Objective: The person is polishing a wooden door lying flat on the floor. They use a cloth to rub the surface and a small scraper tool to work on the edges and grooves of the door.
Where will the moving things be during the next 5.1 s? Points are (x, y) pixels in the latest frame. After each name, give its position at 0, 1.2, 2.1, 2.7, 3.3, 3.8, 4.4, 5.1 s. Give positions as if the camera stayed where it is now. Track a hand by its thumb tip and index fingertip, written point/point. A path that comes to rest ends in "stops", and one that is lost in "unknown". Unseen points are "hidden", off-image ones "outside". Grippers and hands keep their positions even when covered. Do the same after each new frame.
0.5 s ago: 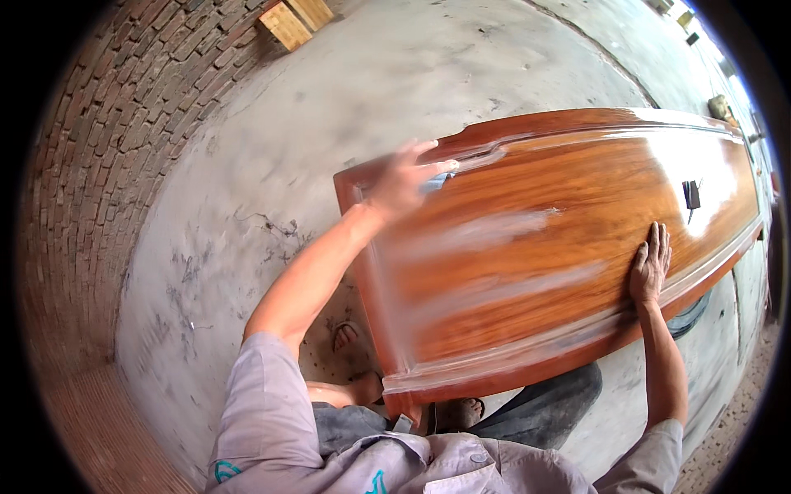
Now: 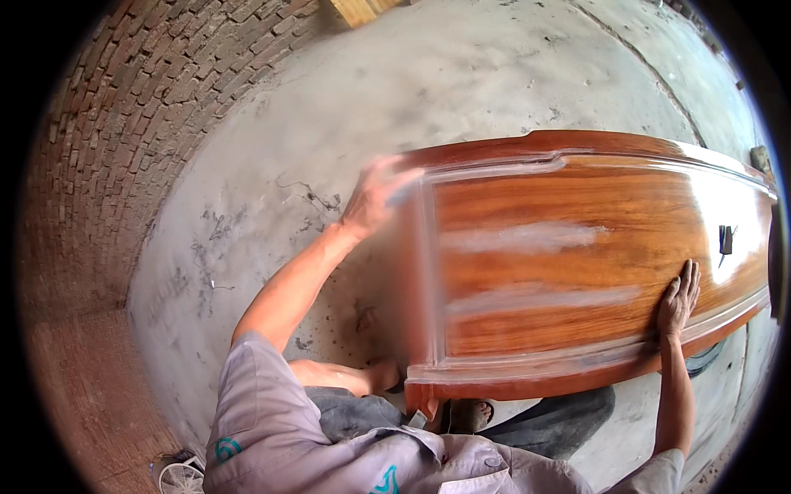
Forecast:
small blue sanding cloth: (400, 195) (531, 173) (570, 167) (546, 174) (572, 171) (571, 169) (606, 173) (612, 170)
left hand: (400, 190)/(425, 170) (505, 168)/(543, 154) (559, 154)/(588, 147) (548, 164)/(567, 155) (564, 162)/(592, 160) (571, 159)/(598, 157) (601, 165)/(627, 163) (593, 158)/(627, 152)

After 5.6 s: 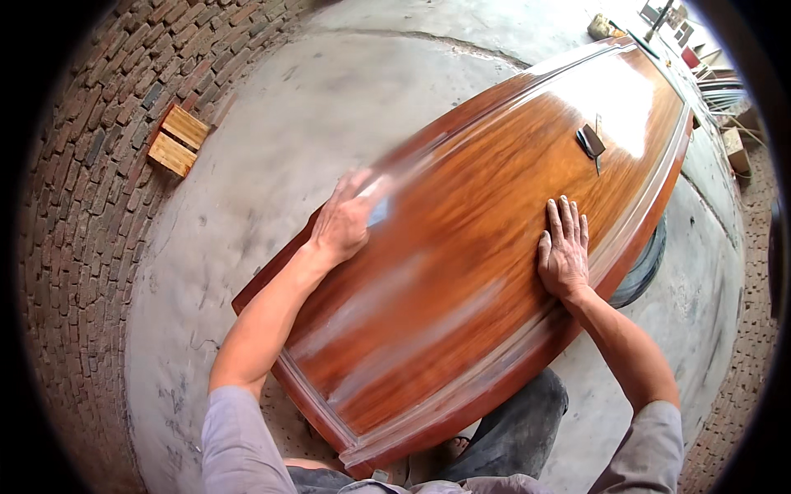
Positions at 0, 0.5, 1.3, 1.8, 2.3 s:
small blue sanding cloth: (378, 211) (359, 221) (434, 160) (442, 161) (414, 193)
left hand: (369, 203)/(397, 173) (374, 211)/(386, 186) (436, 159)/(447, 142) (435, 165)/(448, 148) (416, 182)/(430, 156)

